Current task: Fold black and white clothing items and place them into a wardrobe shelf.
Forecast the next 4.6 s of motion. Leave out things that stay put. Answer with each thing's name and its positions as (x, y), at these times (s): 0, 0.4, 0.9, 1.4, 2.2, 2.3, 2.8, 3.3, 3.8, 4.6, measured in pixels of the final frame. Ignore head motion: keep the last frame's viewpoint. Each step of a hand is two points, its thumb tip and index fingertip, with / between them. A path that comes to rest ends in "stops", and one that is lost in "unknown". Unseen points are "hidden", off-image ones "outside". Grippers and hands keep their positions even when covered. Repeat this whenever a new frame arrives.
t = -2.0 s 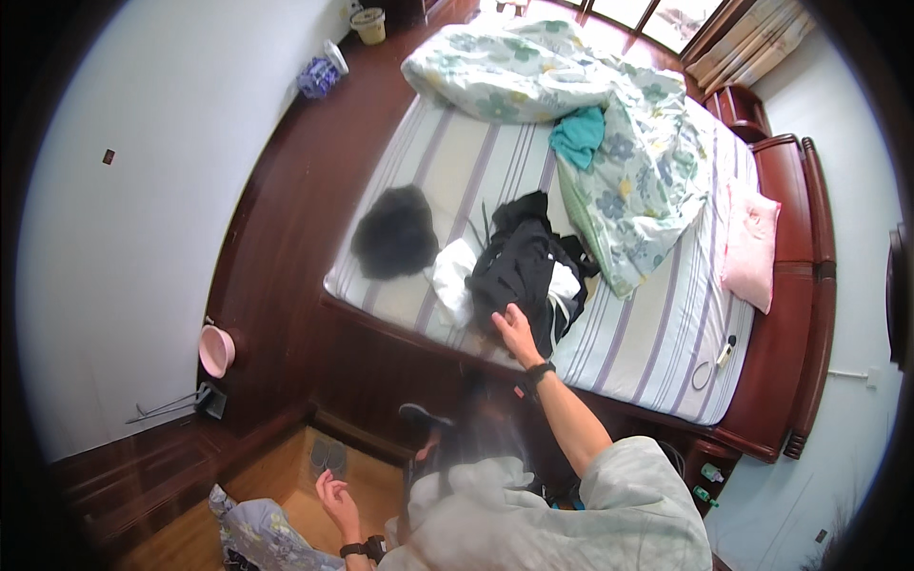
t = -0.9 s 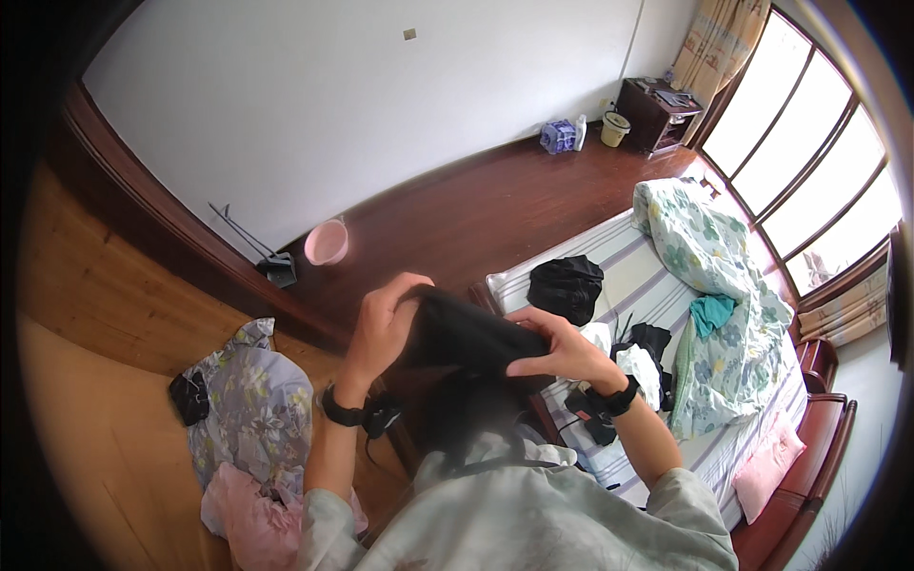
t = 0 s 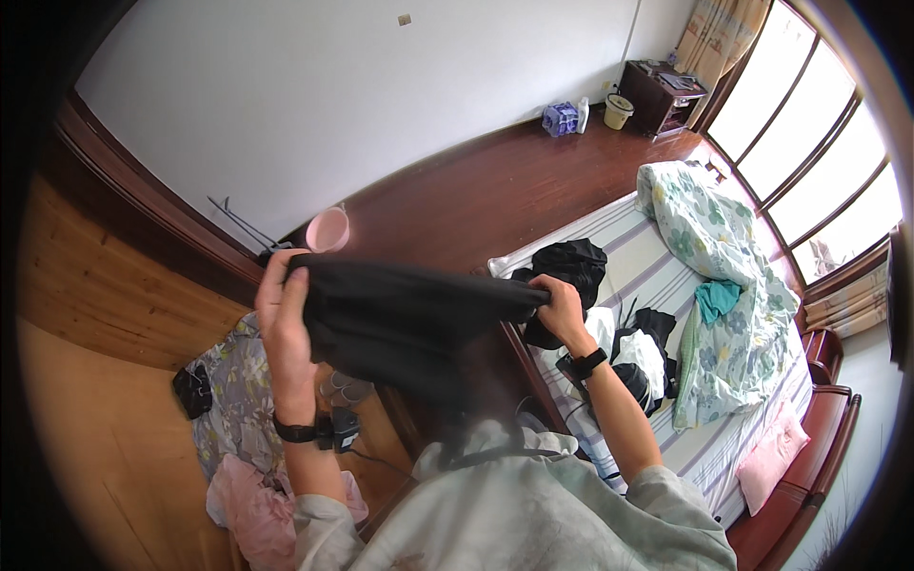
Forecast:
black garment: (414, 321) (406, 327) (485, 295) (496, 296) (467, 347) (475, 322) (484, 307) (496, 324) (475, 345) (485, 354)
left hand: (300, 266)/(312, 254) (238, 264)/(244, 254) (451, 370)/(436, 293) (439, 338)/(442, 335) (464, 331)/(450, 283) (474, 346)/(443, 280) (463, 355)/(452, 338) (412, 347)/(418, 329) (392, 324)/(401, 294) (394, 368)/(416, 359)
right hand: (541, 298)/(534, 282) (556, 297)/(549, 288) (504, 264)/(485, 258) (537, 235)/(512, 239) (491, 324)/(456, 284) (500, 310)/(462, 274) (527, 298)/(480, 255) (585, 295)/(564, 275) (564, 351)/(525, 345) (549, 349)/(571, 342)

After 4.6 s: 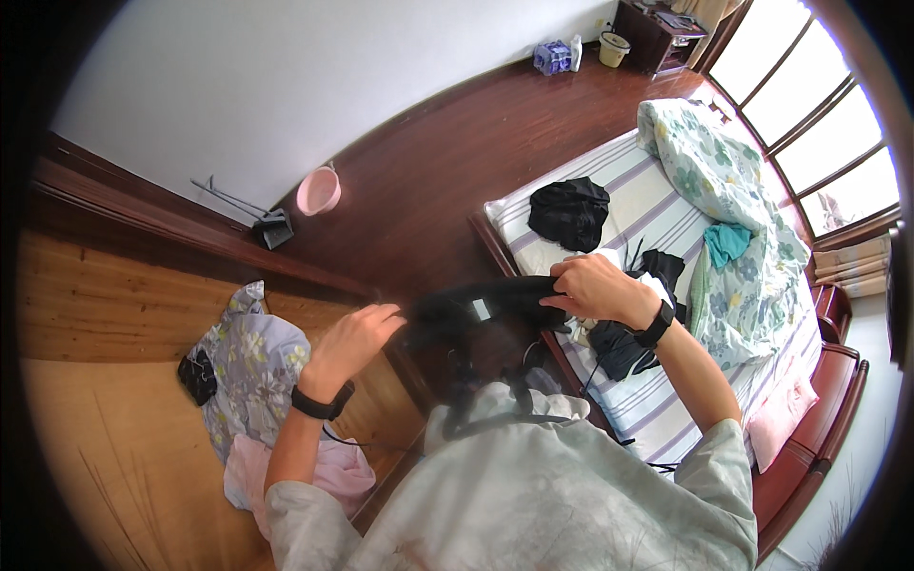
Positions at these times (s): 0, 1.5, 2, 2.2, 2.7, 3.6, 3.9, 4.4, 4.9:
black garment: (478, 307) (491, 322) (499, 323) (500, 325) (488, 309) (486, 293) (484, 277) (453, 281) (415, 282)
left hand: (383, 330)/(405, 318) (432, 350)/(458, 337) (444, 332)/(447, 323) (452, 331)/(446, 320) (465, 306)/(458, 282) (497, 312)/(493, 255) (501, 289)/(490, 240) (451, 286)/(430, 212) (321, 156)/(317, 130)
right hand: (549, 299)/(572, 290) (551, 333)/(525, 320) (559, 310)/(551, 306) (553, 319)/(554, 311) (514, 314)/(514, 306) (498, 297)/(489, 241) (506, 285)/(499, 223) (500, 346)/(489, 265) (493, 386)/(478, 371)

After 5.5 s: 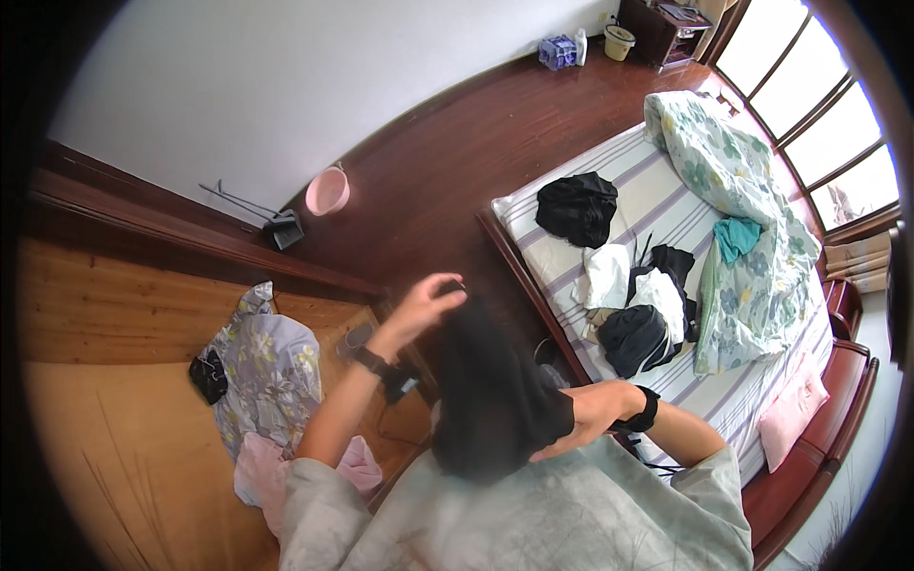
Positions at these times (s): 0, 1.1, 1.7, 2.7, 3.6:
black garment: (493, 400) (523, 299) (486, 332) (507, 294) (340, 303)
left hand: (463, 293)/(462, 277) (504, 363)/(510, 323) (468, 327)/(451, 244) (471, 339)/(441, 282) (334, 345)/(320, 318)
right hand: (540, 456)/(519, 451) (560, 281)/(538, 260) (560, 293)/(561, 209) (519, 250)/(514, 225) (364, 271)/(361, 271)

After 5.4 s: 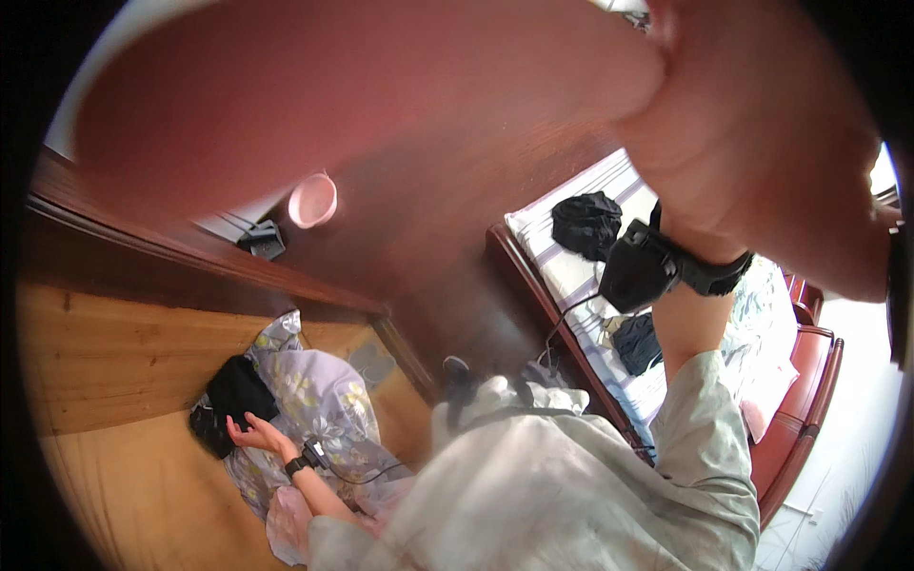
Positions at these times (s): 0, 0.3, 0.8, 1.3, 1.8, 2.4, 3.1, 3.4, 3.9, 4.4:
dark gray drawstring pants: (638, 343) (638, 343) (638, 343) (643, 334) (639, 337) (657, 309) (627, 294) (598, 330) (628, 355) (631, 354)
left hand: (248, 410)/(231, 413) (302, 337)/(294, 328) (554, 262)/(558, 257) (572, 304)/(574, 300) (606, 295)/(611, 292) (625, 290)/(633, 281) (582, 336)/(568, 311) (561, 346)/(551, 339) (601, 348)/(602, 341) (590, 348)/(609, 338)

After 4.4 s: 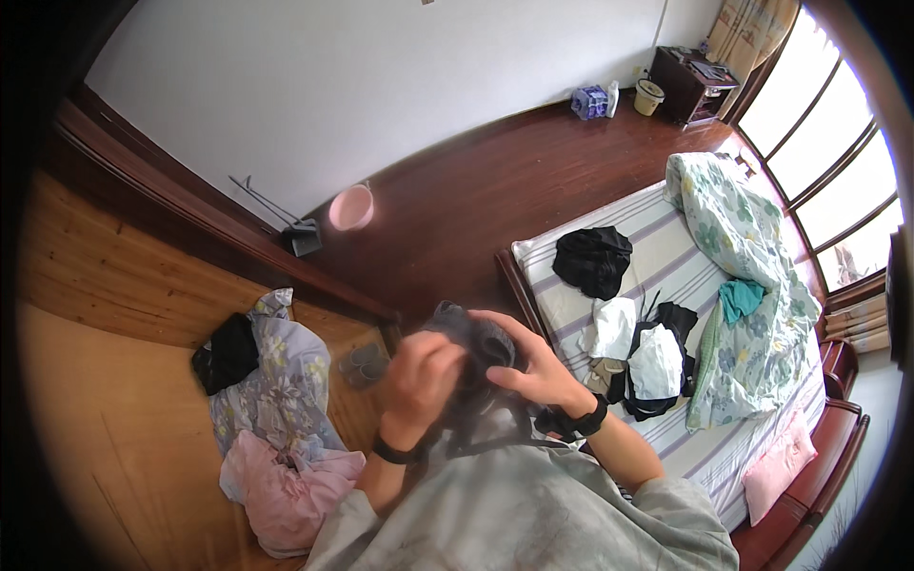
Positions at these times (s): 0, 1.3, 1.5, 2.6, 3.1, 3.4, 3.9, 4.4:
dark gray drawstring pants: (474, 357) (446, 332) (448, 341) (409, 335) (406, 340) (425, 341) (462, 358) (481, 391)
left hand: (459, 350)/(462, 338) (452, 370)/(422, 295) (441, 366)/(412, 296) (364, 334)/(381, 301) (350, 341)/(353, 312) (340, 359)/(344, 344) (387, 387)/(398, 374) (424, 386)/(421, 377)
right hand: (485, 372)/(477, 308) (430, 357)/(431, 284) (432, 360)/(429, 288) (454, 383)/(463, 356) (485, 333)/(478, 319) (507, 305)/(496, 290) (546, 311)/(518, 301) (544, 379)/(548, 362)

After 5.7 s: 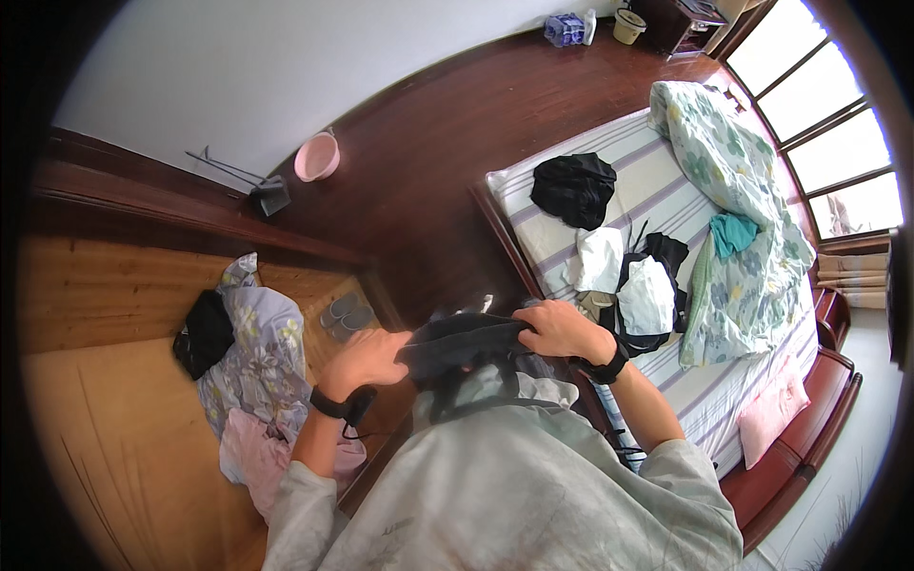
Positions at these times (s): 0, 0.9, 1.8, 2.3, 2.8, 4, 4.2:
dark gray drawstring pants: (464, 343) (439, 286) (314, 237) (243, 245) (202, 241) (310, 196) (419, 232)
left hand: (402, 358)/(399, 345) (439, 298)/(444, 286) (122, 223)/(153, 161) unknown
right hand: (527, 330)/(519, 320) (450, 373)/(437, 304) (523, 279)/(524, 272) (513, 257)/(505, 267) (453, 267)/(447, 270) (523, 235)/(524, 228) (550, 224)/(555, 210)

